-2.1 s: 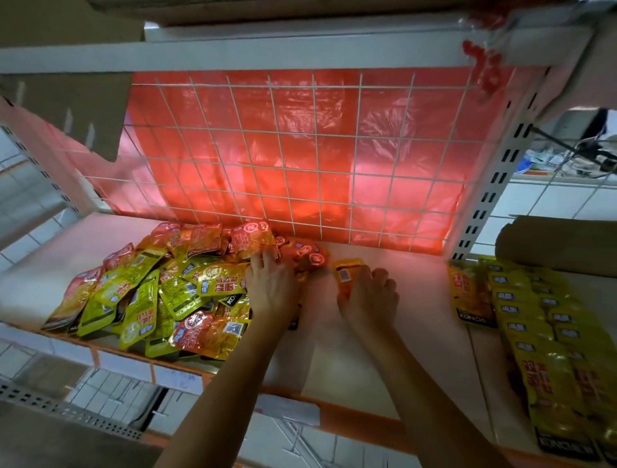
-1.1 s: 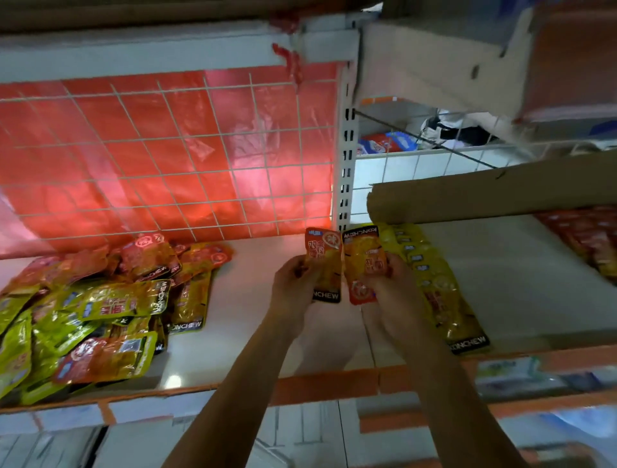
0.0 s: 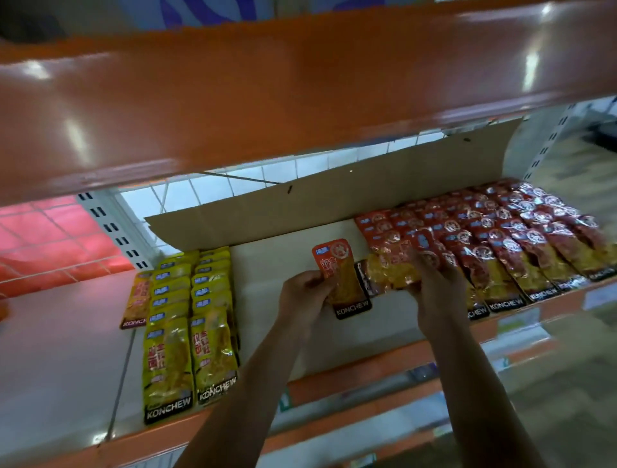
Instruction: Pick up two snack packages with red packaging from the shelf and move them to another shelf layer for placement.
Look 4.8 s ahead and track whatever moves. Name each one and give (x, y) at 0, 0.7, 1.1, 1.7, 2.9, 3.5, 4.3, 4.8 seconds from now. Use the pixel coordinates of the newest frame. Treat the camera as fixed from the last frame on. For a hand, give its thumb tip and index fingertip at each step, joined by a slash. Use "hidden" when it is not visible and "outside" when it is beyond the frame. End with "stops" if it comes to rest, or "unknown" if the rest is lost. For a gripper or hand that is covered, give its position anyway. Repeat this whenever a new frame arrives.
red snack packet: (340, 279) (404, 274) (401, 274) (400, 269) hidden hidden hidden hidden
red snack packet: (397, 267) (464, 251) (451, 253) (438, 261) (433, 284) (408, 294) hidden hidden
left hand: (334, 276)/(336, 278) (393, 271)/(391, 272) (392, 269)/(385, 270) (402, 259)/(405, 260) (376, 275)/(365, 274) (202, 344)/(195, 328) outside outside
right hand: (408, 251)/(408, 254) (459, 229)/(462, 242) (435, 233)/(434, 239) (419, 239)/(418, 235) (397, 261)/(388, 249) (218, 341)/(211, 326) (3, 405)/(8, 367) outside

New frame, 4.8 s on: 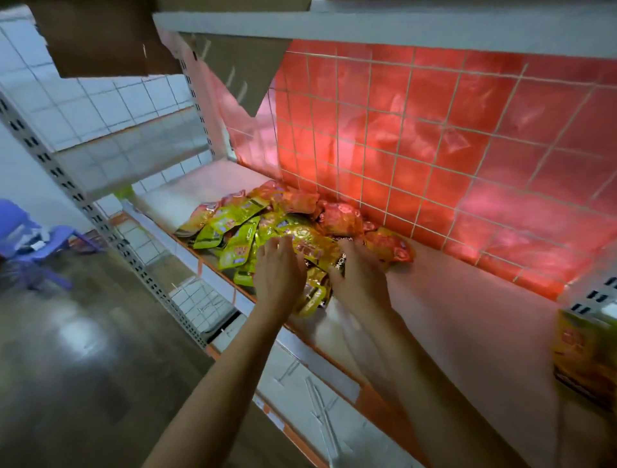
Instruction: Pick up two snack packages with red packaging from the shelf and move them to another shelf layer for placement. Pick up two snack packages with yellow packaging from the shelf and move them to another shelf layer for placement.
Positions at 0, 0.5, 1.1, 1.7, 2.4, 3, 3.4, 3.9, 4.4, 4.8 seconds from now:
yellow snack packet: hidden hidden (337, 260) (452, 298) (553, 353) (573, 365) (580, 371) (575, 364) (585, 341) (585, 341)
yellow snack packet: (313, 246) (306, 242) (357, 248) (523, 320) outside outside outside (610, 387) (561, 382) (567, 393)
left hand: (297, 256)/(286, 240) (276, 234)/(279, 220) (340, 244)/(345, 257) (452, 289)/(464, 294) (549, 341)/(547, 332) (569, 347)/(562, 343) (574, 356)/(562, 348) (593, 340)/(590, 349) (559, 357)/(551, 347) (570, 366)/(546, 338)
right hand: (333, 269)/(338, 248) (303, 258)/(322, 234) (347, 262)/(353, 252) (494, 299)/(496, 302) outside outside outside outside outside outside

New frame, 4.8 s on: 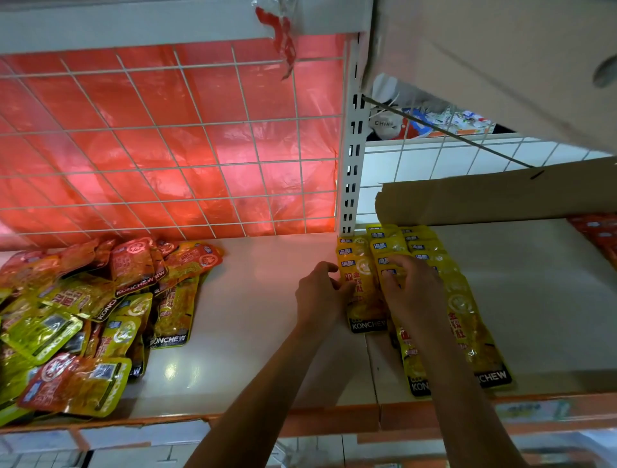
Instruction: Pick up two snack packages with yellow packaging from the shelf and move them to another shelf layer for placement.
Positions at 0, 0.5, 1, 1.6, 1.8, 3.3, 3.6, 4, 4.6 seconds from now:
yellow snack packet: (118, 339) (118, 339) (118, 339) (133, 310) (150, 308) (284, 285) (337, 302) (360, 311) (358, 280)
yellow snack packet: (175, 311) (175, 311) (176, 308) (177, 304) (194, 297) (329, 266) (379, 265) (400, 274) (398, 288)
left hand: (352, 277)/(336, 264) (339, 270)/(324, 261) (218, 279)/(205, 265) (155, 308)/(134, 310) (164, 305)/(156, 303) (272, 279)/(278, 277) (319, 288)/(327, 296) (341, 293)/(344, 292) (348, 284)/(334, 276)
right hand: (386, 270)/(389, 254) (360, 267)/(363, 249) (226, 291)/(232, 264) (167, 310)/(168, 300) (181, 308)/(185, 298) (335, 263)/(337, 249) (388, 264)/(390, 245) (411, 274)/(415, 256) (405, 282)/(416, 259)

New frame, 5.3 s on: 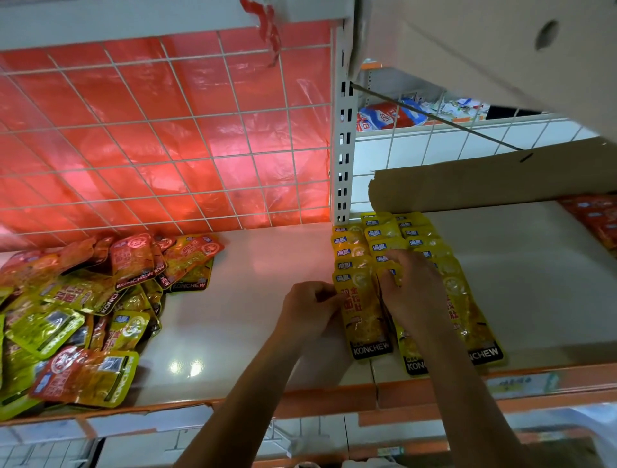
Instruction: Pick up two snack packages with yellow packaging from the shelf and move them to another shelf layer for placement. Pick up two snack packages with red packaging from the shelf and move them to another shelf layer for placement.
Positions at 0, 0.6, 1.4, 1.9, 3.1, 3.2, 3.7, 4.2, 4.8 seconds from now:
red snack packet: (133, 261) (133, 261) (133, 261) (133, 252) (330, 277) (376, 287) (578, 325) (590, 272) (563, 225)
red snack packet: (190, 258) (190, 258) (190, 258) (188, 256) (374, 289) (426, 300) outside outside outside
left hand: (344, 294)/(348, 299) (348, 292)/(337, 291) (232, 280)/(219, 264) (151, 251)/(110, 250) (324, 285)/(331, 277) (373, 297)/(380, 286) (579, 329)/(588, 330) (587, 280)/(594, 255) (574, 239)/(554, 224)
right hand: (385, 270)/(386, 250) (376, 269)/(378, 251) (248, 278)/(247, 254) (185, 249)/(219, 241) (362, 279)/(372, 255) (415, 292)/(425, 268) outside outside outside

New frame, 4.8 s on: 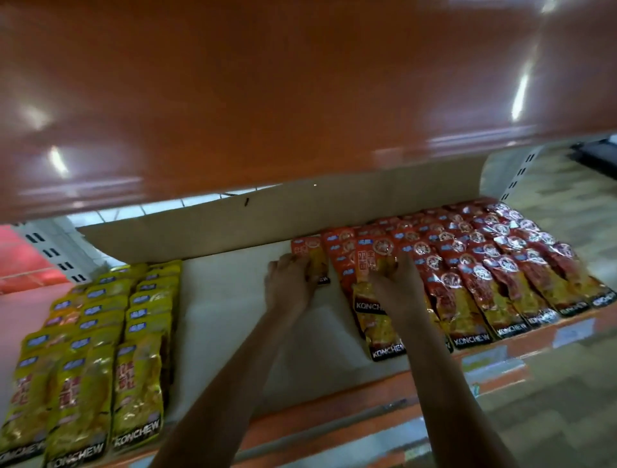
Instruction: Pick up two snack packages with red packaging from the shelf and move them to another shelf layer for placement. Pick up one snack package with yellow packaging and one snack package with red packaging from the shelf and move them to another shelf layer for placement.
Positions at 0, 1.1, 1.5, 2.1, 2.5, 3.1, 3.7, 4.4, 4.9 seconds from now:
red snack packet: (372, 272) (310, 253) (316, 261) stops
left hand: (315, 273)/(306, 259) (306, 250)/(287, 236) (309, 252)/(300, 251) (311, 254)/(296, 247) (262, 277)/(244, 262) (9, 337)/outside outside outside outside
right hand: (370, 274)/(381, 254) (346, 260)/(346, 243) (343, 262)/(341, 245) (342, 260)/(339, 243) (278, 284)/(274, 260) (29, 351)/(29, 319) outside outside outside

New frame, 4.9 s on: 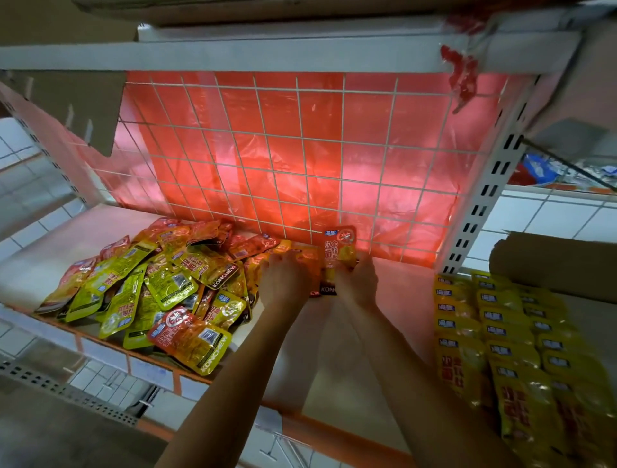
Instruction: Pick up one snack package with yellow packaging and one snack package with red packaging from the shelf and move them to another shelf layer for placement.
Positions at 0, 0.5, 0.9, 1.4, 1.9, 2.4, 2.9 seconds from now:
yellow snack packet: (305, 267) (333, 266) (419, 321) (465, 408) (472, 415) (477, 423) (477, 423)
red snack packet: (338, 259) (385, 277) (483, 300) (551, 339) (564, 346) outside outside
left hand: (300, 260)/(292, 260) (336, 268)/(326, 247) (405, 319)/(405, 298) (449, 392)/(451, 388) (466, 399)/(435, 365) (548, 358)/(534, 322) outside
right hand: (338, 263)/(350, 251) (386, 280)/(398, 268) (473, 301)/(483, 289) (539, 341)/(559, 331) (552, 347)/(572, 339) (611, 364)/outside outside

